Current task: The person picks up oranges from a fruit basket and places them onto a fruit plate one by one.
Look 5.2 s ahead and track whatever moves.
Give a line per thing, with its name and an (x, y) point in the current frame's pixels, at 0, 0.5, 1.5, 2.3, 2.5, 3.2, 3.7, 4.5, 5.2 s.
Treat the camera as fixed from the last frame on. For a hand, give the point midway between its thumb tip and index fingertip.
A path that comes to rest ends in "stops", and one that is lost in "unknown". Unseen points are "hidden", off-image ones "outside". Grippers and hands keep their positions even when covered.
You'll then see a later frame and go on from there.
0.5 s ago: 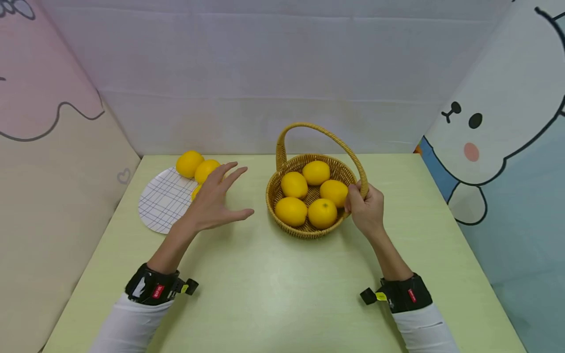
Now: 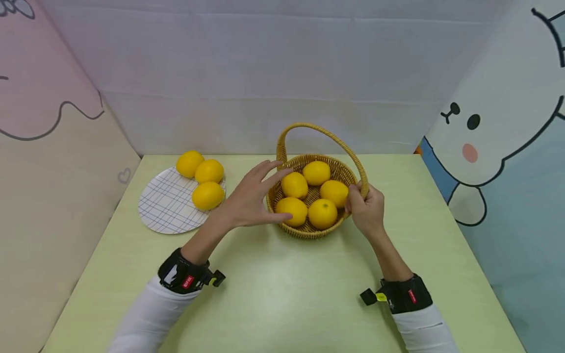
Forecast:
yellow citrus fruit: (322, 214) (322, 214) (322, 214) (324, 213) (324, 213) (324, 211) (322, 204) (312, 189) (293, 186)
left hand: (290, 194) (319, 199) (335, 214) (332, 216) (332, 216) (331, 211) (328, 204) (314, 190) (294, 186)

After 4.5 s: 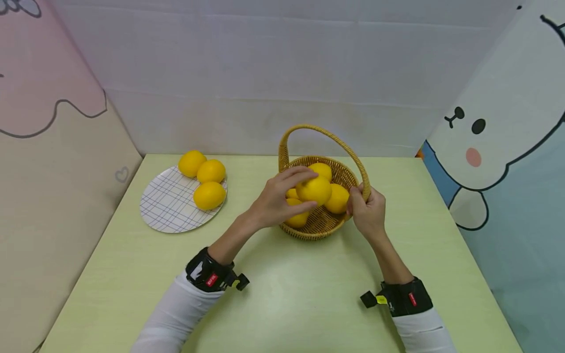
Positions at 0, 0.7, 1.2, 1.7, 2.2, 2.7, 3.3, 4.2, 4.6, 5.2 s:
yellow citrus fruit: (314, 190) (295, 187) (264, 177) (218, 159) (187, 153) (165, 156) (160, 166) (163, 172) stops
left hand: (316, 192) (296, 187) (261, 176) (216, 157) (184, 151) (163, 150) (156, 160) (157, 164) stops

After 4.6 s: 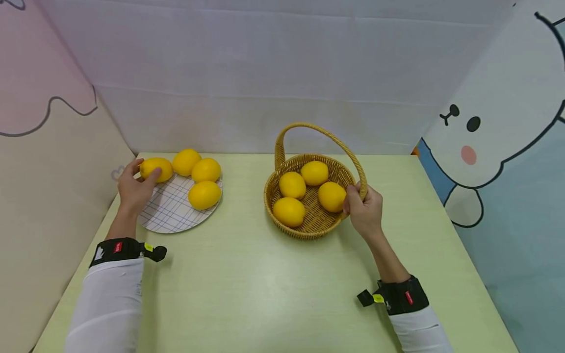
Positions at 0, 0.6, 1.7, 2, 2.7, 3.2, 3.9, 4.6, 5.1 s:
yellow citrus fruit: (156, 171) (156, 171) (159, 177) (164, 180) stops
left hand: (148, 162) (150, 164) (152, 163) (152, 161) (155, 160) (187, 155) (244, 171) (298, 199) (304, 211)

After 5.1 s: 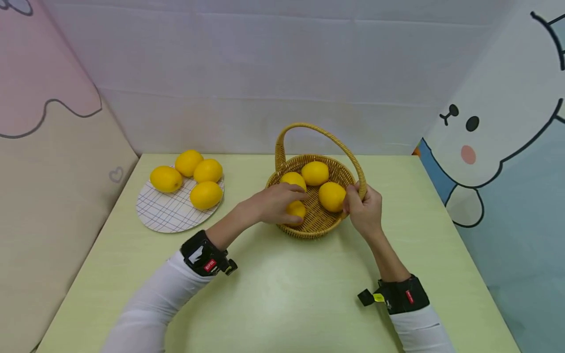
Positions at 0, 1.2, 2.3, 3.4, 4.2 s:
yellow citrus fruit: (291, 212) (293, 212) (301, 201) (281, 190) (209, 183)
left hand: (304, 210) (303, 217) (311, 202) (289, 191) (215, 183)

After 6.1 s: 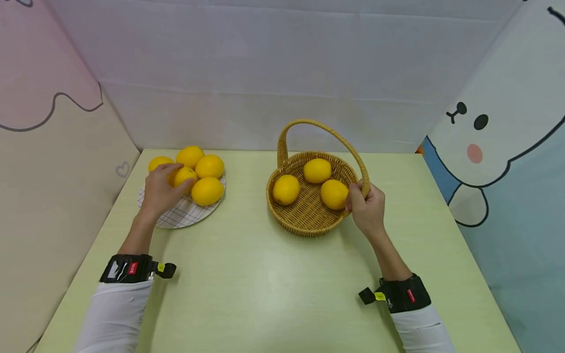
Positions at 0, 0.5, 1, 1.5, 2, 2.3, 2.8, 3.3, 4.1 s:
left hand: (187, 173) (188, 173) (187, 170) (188, 164) (216, 166) (244, 172) (291, 186) (315, 191) (300, 198)

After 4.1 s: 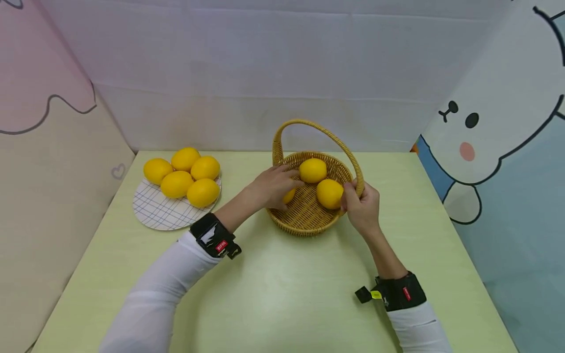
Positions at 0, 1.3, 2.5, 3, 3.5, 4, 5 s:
yellow citrus fruit: (285, 192) (290, 193) (302, 182) (261, 184) (214, 193) (181, 205) (178, 211)
left hand: (295, 198) (298, 196) (308, 184) (268, 188) (219, 195) (185, 205) (183, 210)

